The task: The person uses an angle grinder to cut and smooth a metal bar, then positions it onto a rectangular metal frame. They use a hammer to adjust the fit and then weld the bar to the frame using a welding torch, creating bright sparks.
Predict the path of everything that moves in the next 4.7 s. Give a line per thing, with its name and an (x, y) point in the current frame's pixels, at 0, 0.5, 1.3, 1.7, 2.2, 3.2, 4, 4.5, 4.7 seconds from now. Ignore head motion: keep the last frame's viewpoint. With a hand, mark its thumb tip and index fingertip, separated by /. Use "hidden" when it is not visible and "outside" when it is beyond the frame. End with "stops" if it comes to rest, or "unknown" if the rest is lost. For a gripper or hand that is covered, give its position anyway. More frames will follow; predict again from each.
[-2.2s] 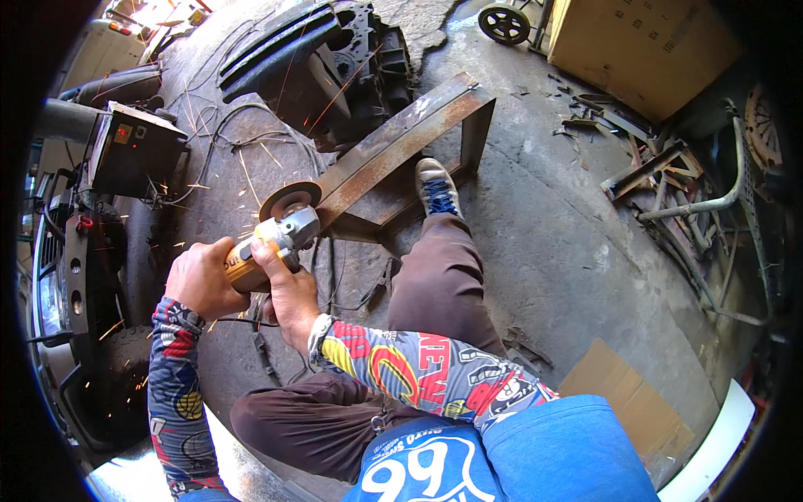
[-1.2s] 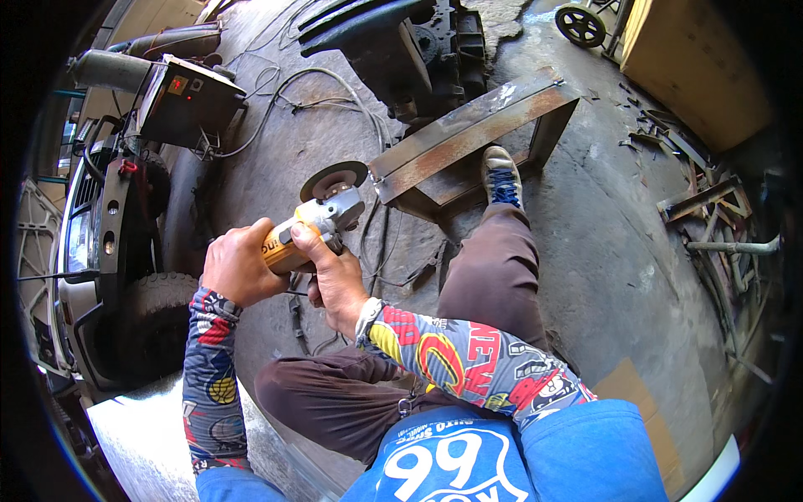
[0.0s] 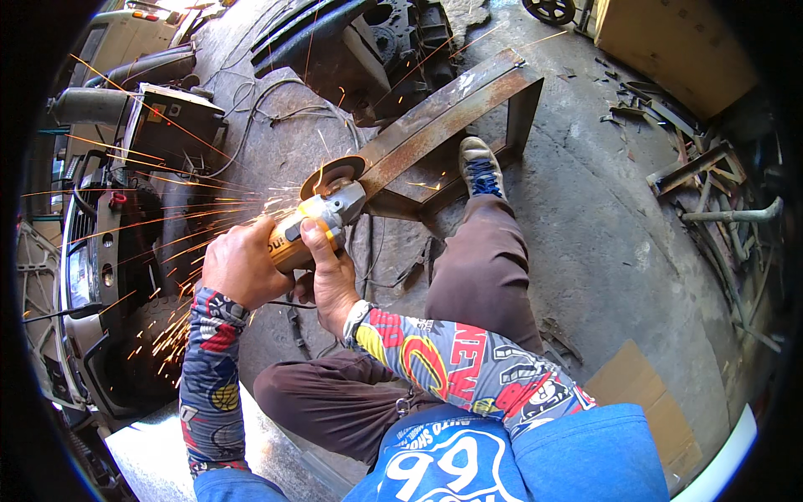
orange angle grinder: (314, 223) (313, 225) (312, 233) (311, 227) (312, 225) (280, 264) (288, 277) (318, 195) (323, 197)
left hand: (283, 275)/(268, 240) (282, 275)/(267, 243) (279, 280)/(265, 246) (279, 275)/(265, 241) (280, 275)/(267, 239) (301, 311)/(283, 295) (308, 297)/(305, 298) (337, 204)/(325, 215) (343, 211)/(327, 217)
right hand: (310, 221)/(301, 238) (311, 223)/(300, 240) (311, 230)/(299, 246) (310, 223)/(299, 242) (310, 223)/(299, 243) (265, 288)/(281, 272) (330, 365)/(333, 334) (367, 333)/(377, 302) (371, 333)/(383, 303)

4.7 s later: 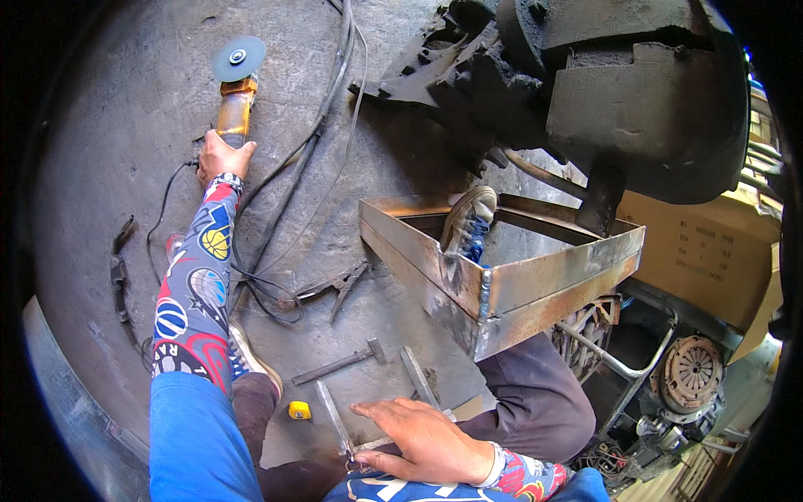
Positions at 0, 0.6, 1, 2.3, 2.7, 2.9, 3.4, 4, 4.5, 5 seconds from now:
orange angle grinder: (235, 107) (239, 123) stops
grey rectangular steel frame: (502, 247) (502, 247) (502, 247) (509, 255) (515, 277) (559, 291) (538, 242) (538, 294) (541, 273) (524, 234)
rusty rectangular steel frame: (512, 305) (512, 305) (530, 222) (527, 302) (533, 321) (566, 350) (561, 289) (574, 331) (574, 313) (546, 274)
steel hammer: (341, 364) (341, 364) (341, 364) (341, 364) (341, 364) (341, 364) (341, 364) (346, 361) (356, 365) outside
left hand: (251, 145)/(220, 140) (155, 202)/(153, 200) (188, 449)/(167, 427) (568, 295)/(550, 283) (565, 319)/(546, 308) (605, 356)/(583, 344) (587, 291)/(543, 278) (336, 347)/(321, 334) (345, 366)/(340, 364) (515, 500)/(521, 498)
right hand: (361, 459)/(356, 405) (508, 385)/(482, 379) (614, 238)/(565, 214) (558, 312)/(537, 291) (563, 334)/(544, 318) (607, 387)/(595, 370) (603, 319)/(571, 305) (591, 323)/(574, 319) (584, 309)/(570, 303) (578, 262)/(566, 264)

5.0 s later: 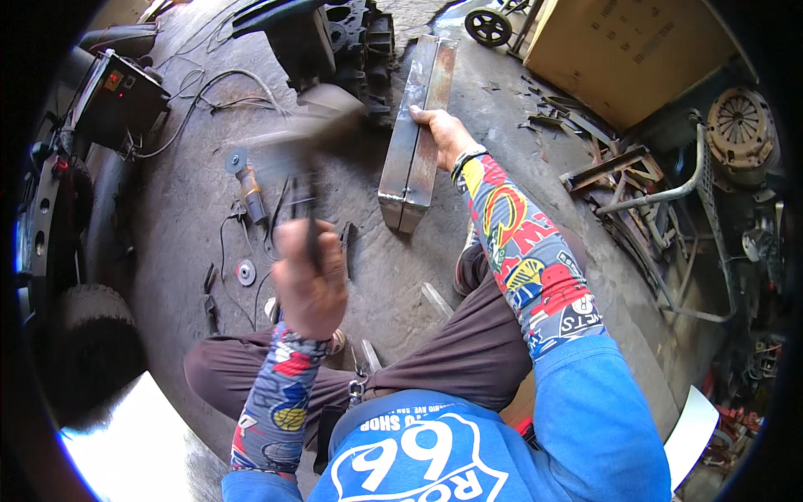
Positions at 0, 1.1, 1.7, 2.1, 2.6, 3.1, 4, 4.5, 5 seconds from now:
grey rectangular steel frame: (406, 132) (401, 184) (415, 176) (422, 177) (426, 180) (417, 177) (342, 188) (319, 180) (325, 185)
rusty rectangular steel frame: (429, 138) (426, 187) (441, 180) (454, 178) (455, 187) (447, 183) (475, 193) (493, 182) (566, 227)
steel hammer: (305, 188) (388, 79) (342, 107) (351, 172) (396, 155) (388, 153) (301, 162) (276, 156) (277, 149)
left hand: (327, 235)/(312, 217) (367, 103)/(353, 107) (341, 134)/(327, 148) (386, 198)/(370, 210) (426, 180)/(412, 174) (414, 175)/(404, 171) (322, 181)/(312, 168) (286, 180)/(283, 166) (272, 180)/(273, 170)
right hand: (411, 108)/(407, 116) (422, 166)/(403, 186) (436, 160)/(421, 177) (431, 157)/(437, 172) (432, 168)/(436, 188) (430, 163)/(416, 187) (502, 164)/(511, 164) (534, 164)/(556, 159) (602, 235)/(604, 236)

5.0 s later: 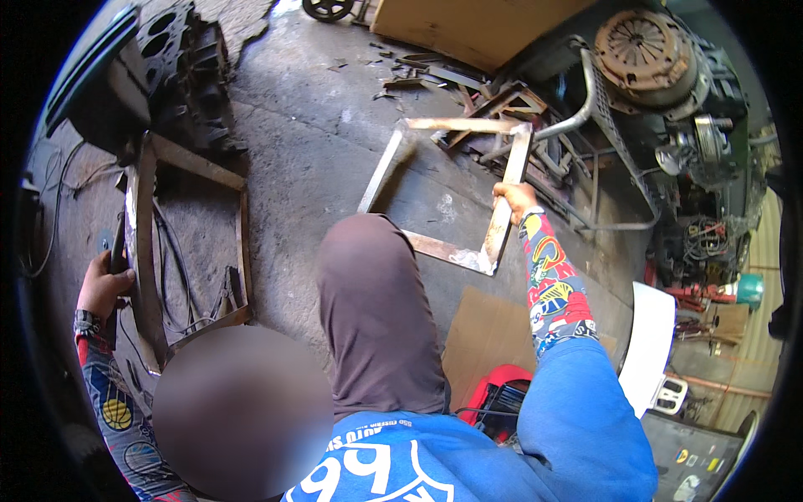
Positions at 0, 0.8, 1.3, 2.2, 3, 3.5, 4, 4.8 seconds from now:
grey rectangular steel frame: (186, 245) (176, 255) (175, 245) (240, 240) (242, 279) (268, 251) (252, 254) (252, 254)
rusty rectangular steel frame: (449, 192) (453, 228) (412, 203) stops
steel hammer: (119, 245) (116, 258) (133, 252) (216, 320) (192, 339) (185, 332) (202, 339) (208, 354)
left hand: (130, 274)/(129, 260) (132, 280)/(125, 274) (154, 270)/(141, 271) (221, 344)/(220, 338) (205, 350)/(201, 351) (195, 341)/(197, 349) (214, 351)/(209, 352) (166, 405)/(155, 394)
right hand: (491, 191)/(494, 191) (496, 243)/(499, 244) (207, 212)/(229, 203) (211, 268)/(225, 255) (216, 330)/(230, 314) (234, 308)/(241, 293) (272, 233)/(274, 202) (173, 354)/(166, 307)

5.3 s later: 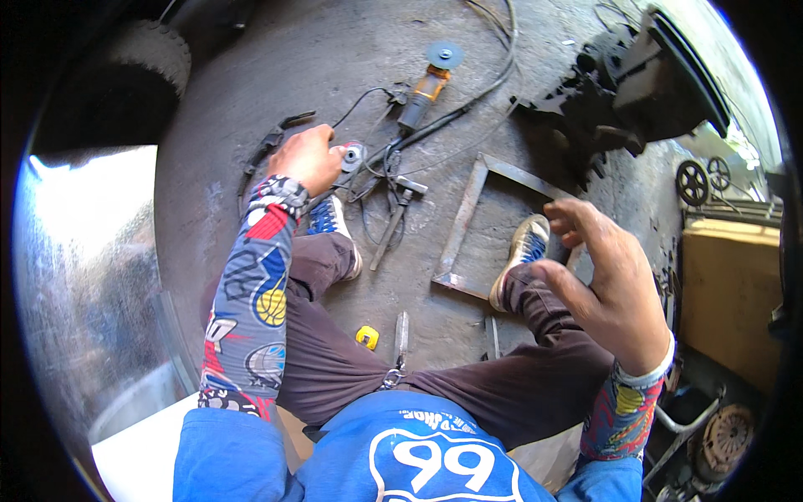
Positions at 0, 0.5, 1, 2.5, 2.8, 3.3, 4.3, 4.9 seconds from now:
black welding torch: (265, 146) (265, 146) (265, 146) (264, 158) (223, 148) (51, 259) (136, 197) (155, 182)
welding ground clamp: (388, 172) (388, 172) (388, 172) (388, 172) (388, 172) (388, 172) (388, 172) (347, 197)
left hand: (340, 152)/(327, 138) (341, 210)/(326, 186) (262, 193)/(263, 197) (250, 189)/(241, 182) (207, 185)/(205, 184) unknown
right hand: (543, 263)/(559, 212) (507, 225)/(512, 186) (526, 256)/(532, 222) (508, 246)/(522, 222) (518, 241)/(528, 211) (531, 254)/(543, 218) (375, 194)/(373, 182) (359, 180)/(360, 187)

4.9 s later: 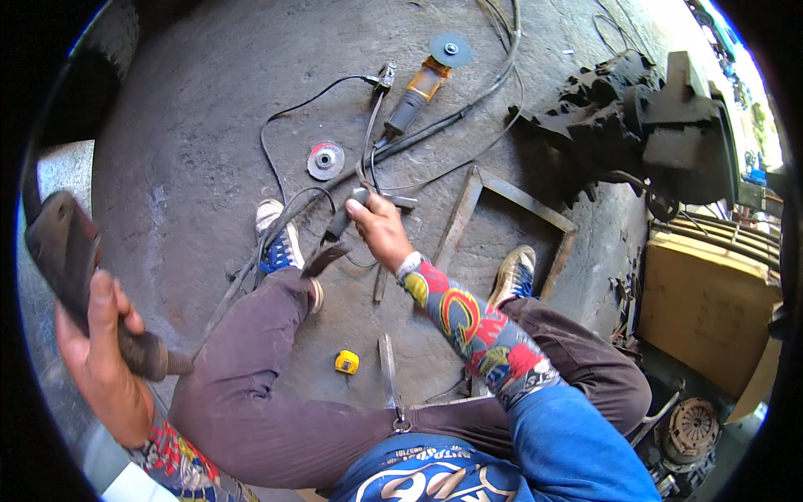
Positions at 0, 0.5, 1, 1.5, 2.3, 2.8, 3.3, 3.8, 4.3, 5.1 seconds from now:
black welding torch: (73, 264) (141, 128) (175, 126) (186, 126) (218, 127) (222, 135) (216, 120) (235, 127) (223, 141) (342, 174)
welding ground clamp: (339, 232) (419, 319) (458, 270) (451, 272) (482, 223) (488, 215) (519, 241) (543, 252) (549, 243) (561, 248)
left hand: (98, 272)/(99, 261) (195, 191)/(165, 172) (230, 166)/(201, 165) (235, 189)/(199, 176) (278, 179)/(238, 162) (281, 182)/(242, 165) (272, 170)/(237, 144) (295, 172)/(262, 148) (278, 182)/(244, 148) (372, 221)/(354, 185)
right hand: (347, 202)/(346, 210) (419, 312)/(410, 296) (452, 271)/(447, 266) (429, 271)/(462, 278) (469, 241)/(470, 246) (479, 236)/(479, 238) (496, 237)/(492, 238) (530, 242)/(520, 245) (533, 240)/(526, 242) (465, 225)/(478, 219)

